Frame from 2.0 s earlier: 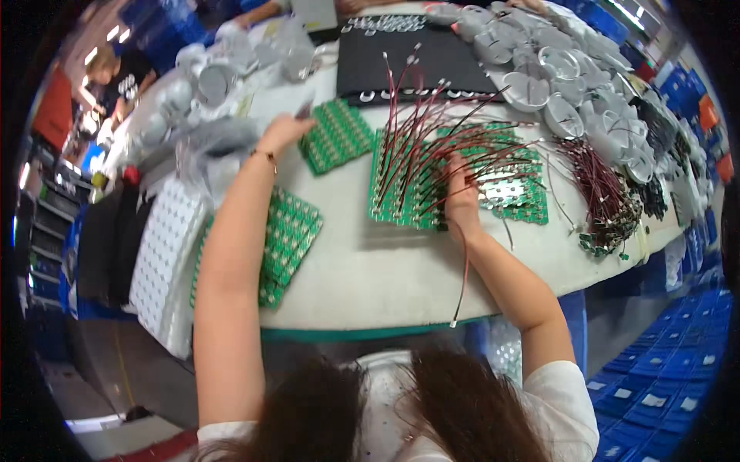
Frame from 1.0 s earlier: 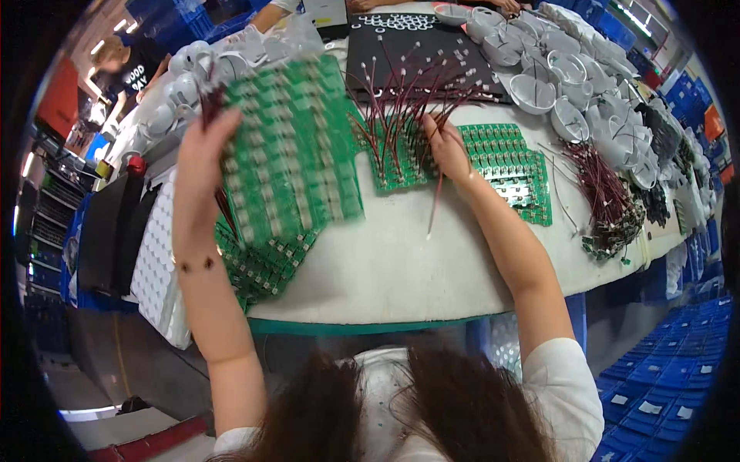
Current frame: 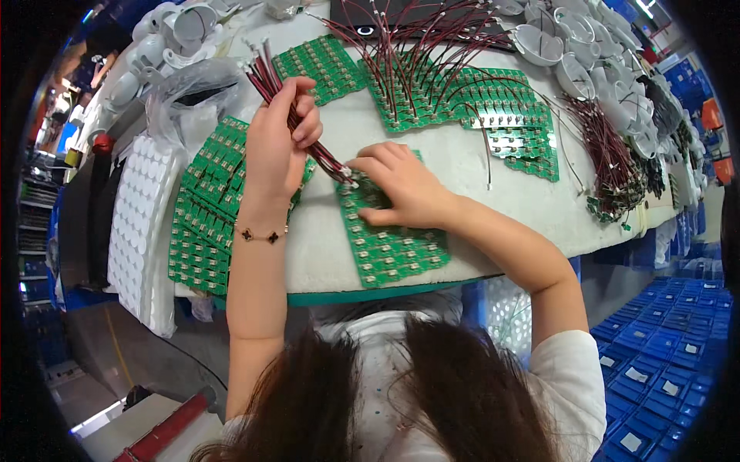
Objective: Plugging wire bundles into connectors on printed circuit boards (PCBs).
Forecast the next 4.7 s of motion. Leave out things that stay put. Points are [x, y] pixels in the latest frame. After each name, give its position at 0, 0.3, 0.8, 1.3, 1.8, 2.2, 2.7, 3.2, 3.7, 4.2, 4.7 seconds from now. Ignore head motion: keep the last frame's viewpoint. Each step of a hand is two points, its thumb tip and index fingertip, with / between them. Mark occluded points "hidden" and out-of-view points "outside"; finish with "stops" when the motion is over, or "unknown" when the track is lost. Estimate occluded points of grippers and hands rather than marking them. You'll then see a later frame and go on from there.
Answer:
bundle of red and black wires: [296, 119] [296, 129] [290, 130] [296, 141] [306, 141] [309, 141] [308, 145] [318, 147] [308, 140] [292, 146] [294, 150]
red and black wire with white plugs: hidden hidden [318, 146] [383, 97] [371, 109] [401, 120] [407, 141] [419, 115] stops
red and black wire with white plugs: hidden hidden hidden hidden hidden hidden hidden hidden [396, 122] [431, 96] [443, 153]
left hand: [297, 78]/[320, 85] [294, 89]/[316, 93] [292, 90]/[319, 102] [296, 96]/[316, 109] [298, 88]/[317, 104] [303, 85]/[322, 104] [307, 87]/[324, 106] [304, 91]/[329, 102] [326, 102]/[340, 116] [297, 98]/[314, 109] [296, 98]/[312, 110]
right hand: [373, 209]/[360, 163] [365, 175]/[362, 164] [364, 160]/[360, 171] [366, 154]/[374, 146] [362, 155]/[357, 139] [371, 158]/[367, 148] [364, 163]/[355, 153] [351, 174]/[351, 171] [402, 131]/[404, 122] [395, 140]/[390, 132] [395, 140]/[388, 130]

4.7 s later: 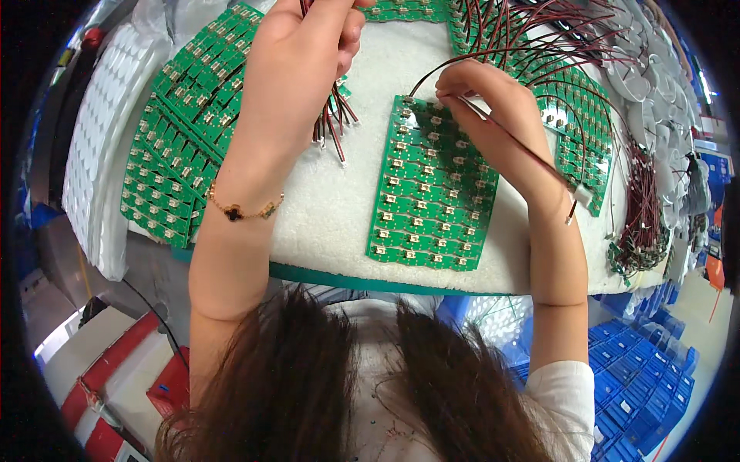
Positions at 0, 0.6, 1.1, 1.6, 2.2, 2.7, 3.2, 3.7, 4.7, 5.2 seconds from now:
bundle of red and black wires: [321, 64] [326, 69] hidden hidden [323, 71] [325, 70] [334, 65] [332, 62] [312, 61] [307, 54]
red and black wire with white plugs: [515, 139] [496, 171] [513, 161] [515, 160] [502, 176] [515, 91] [513, 96] stops
red and black wire with white plugs: hidden hidden hidden hidden hidden hidden hidden [514, 107] [533, 87] [532, 77]
right hand: [459, 97]/[455, 81] [462, 97]/[458, 85] [467, 101]/[460, 93] [468, 100]/[460, 93] [464, 103]/[458, 92] [449, 99]/[450, 88] [393, 131]/[396, 122] [517, 109]/[506, 107] [462, 92]/[466, 73] [466, 88]/[485, 76]

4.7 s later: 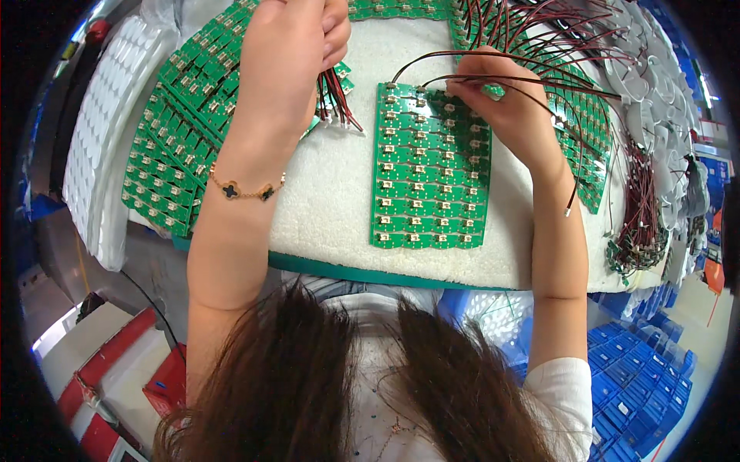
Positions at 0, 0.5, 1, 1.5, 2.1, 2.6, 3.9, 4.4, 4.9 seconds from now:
bundle of red and black wires: [318, 52] [314, 45] [333, 54] [322, 65] [315, 58] [318, 63] [315, 58] [326, 45] [293, 42]
red and black wire with white plugs: [532, 81] [531, 71] [533, 102] [533, 102] [533, 102] [533, 102] [533, 102] hidden hidden
red and black wire with white plugs: hidden hidden [368, 94] [585, 73] [570, 85] [567, 86] [551, 105] hidden hidden
red and black wire with white plugs: hidden hidden hidden hidden hidden hidden hidden [361, 69] [499, 41]
left hand: outside outside outside/[339, 6] outside/[399, 26] outside/[360, 8] outside/[359, 9] outside/[355, 1] outside outside
right hand: [462, 87]/[467, 68] [467, 83]/[486, 71] [407, 129]/[401, 128] [568, 103]/[559, 61] [495, 91]/[489, 79] [494, 91]/[493, 78] [407, 143]/[420, 145] [385, 93]/[384, 104] [412, 87]/[420, 71]

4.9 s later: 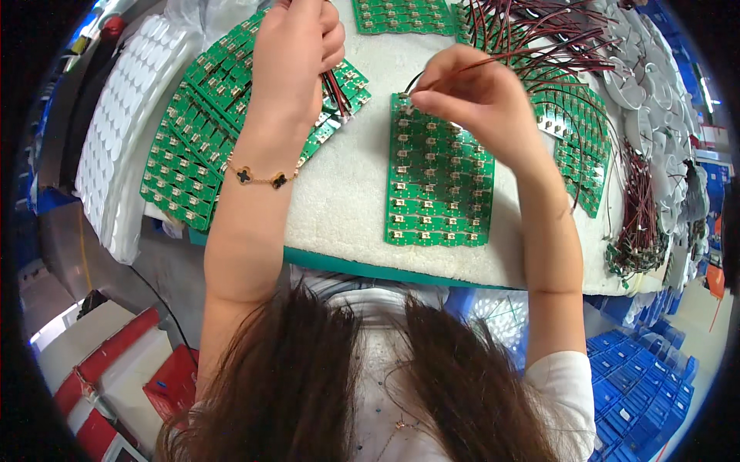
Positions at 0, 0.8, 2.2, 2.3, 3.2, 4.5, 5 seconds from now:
bundle of red and black wires: [318, 52] [331, 58] [350, 66] [339, 61] hidden [343, 46] [351, 49]
red and black wire with white plugs: [503, 57] [500, 131] [483, 52] [483, 52] [483, 52] hidden hidden
red and black wire with white plugs: hidden hidden [490, 67] [524, 55] [497, 121] hidden hidden
red and black wire with white plugs: hidden hidden hidden hidden hidden [384, 65] [524, 103]
left hand: outside/[341, 7] outside/[352, 10] outside/[394, 22] outside/[386, 19] unknown
right hand: [425, 98]/[432, 84] [425, 102]/[423, 88] [476, 80]/[475, 70] [473, 84]/[473, 71] [446, 103]/[450, 95] [418, 120]/[418, 138] [475, 134]/[480, 124]

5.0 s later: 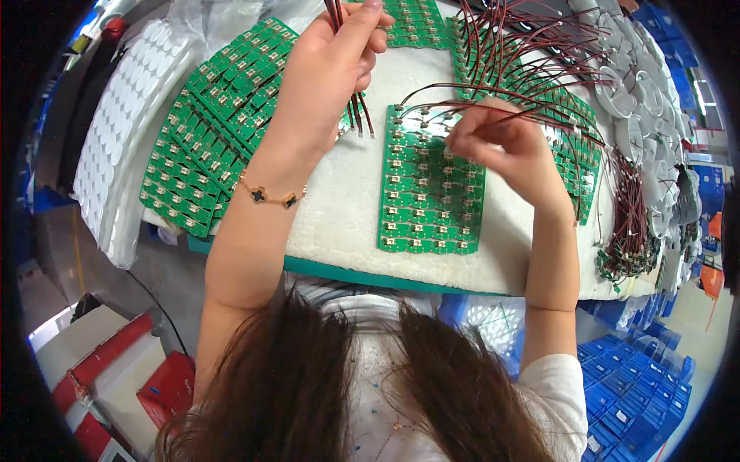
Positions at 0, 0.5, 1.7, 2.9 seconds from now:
bundle of red and black wires: [349, 64] [347, 65] [356, 75] [364, 79]
red and black wire with white plugs: [515, 115] [522, 121] [520, 152] hidden
left hand: [377, 17]/[394, 35] [372, 19]/[390, 36] [362, 16]/[391, 35] [397, 30]/[418, 57]
right hand: [467, 146]/[471, 136] [465, 124]/[466, 108] [468, 120]/[465, 109] [504, 127]/[506, 117]

